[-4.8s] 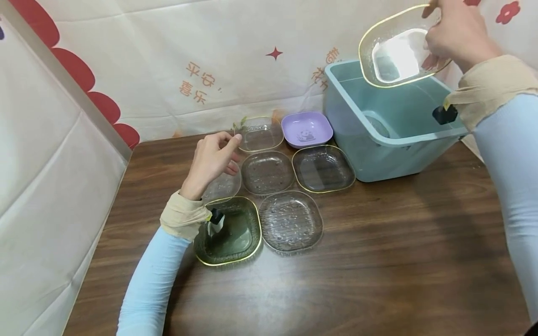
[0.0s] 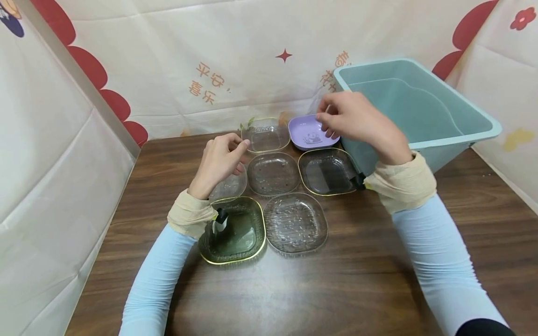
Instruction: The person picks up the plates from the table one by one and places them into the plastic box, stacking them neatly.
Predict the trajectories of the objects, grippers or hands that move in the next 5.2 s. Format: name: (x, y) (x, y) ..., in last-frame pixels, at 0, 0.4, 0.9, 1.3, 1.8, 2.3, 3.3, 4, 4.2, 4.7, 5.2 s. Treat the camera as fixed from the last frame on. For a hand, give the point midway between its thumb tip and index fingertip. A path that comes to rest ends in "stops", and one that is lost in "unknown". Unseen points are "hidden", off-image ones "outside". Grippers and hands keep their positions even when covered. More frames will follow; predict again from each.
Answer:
clear textured plate: (228, 185) (228, 185) (228, 185) (228, 185) (228, 185) (223, 178) (225, 161) (250, 157) (258, 158) (273, 164) (275, 163)

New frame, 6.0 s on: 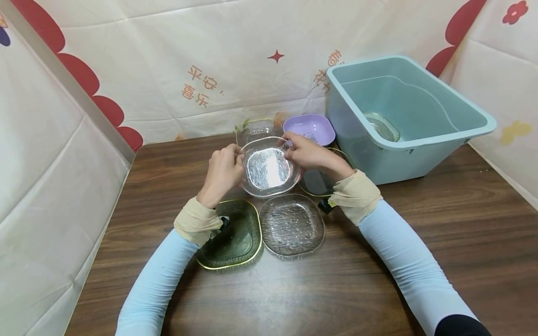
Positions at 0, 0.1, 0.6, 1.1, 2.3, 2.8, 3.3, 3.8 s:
clear textured plate: (269, 166) (269, 166) (271, 164) (276, 158) (310, 120) (349, 99) (377, 87) (391, 80)
right hand: (290, 151) (290, 150) (292, 148) (298, 142) (341, 103) (379, 88) (408, 79) (422, 69)

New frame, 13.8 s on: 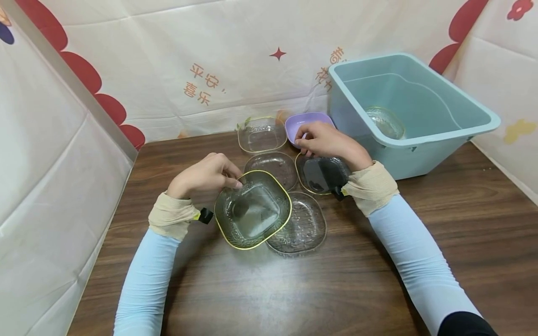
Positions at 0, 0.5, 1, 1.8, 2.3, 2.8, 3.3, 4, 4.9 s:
green square plate with gold rim: (253, 209) (256, 204) (263, 181) (268, 151) (271, 147) (278, 141) (291, 128) (314, 102) (365, 85)
left hand: (250, 187) (251, 182) (249, 170) (250, 154) (254, 151) (254, 144) (252, 146) (255, 152) (256, 153)
right hand: (305, 145) (305, 145) (305, 144) (292, 140) (297, 136) (304, 130) (318, 116) (346, 95) (398, 78)

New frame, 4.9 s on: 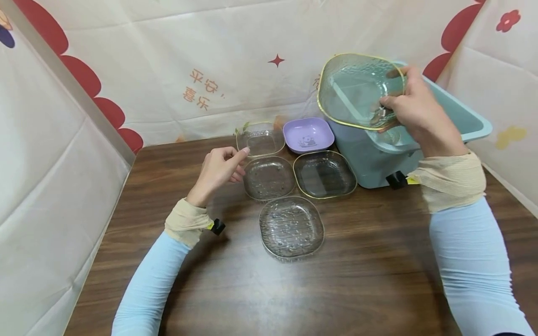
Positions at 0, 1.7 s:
green square plate with gold rim: (362, 91) (391, 97)
right hand: (394, 85) (419, 86)

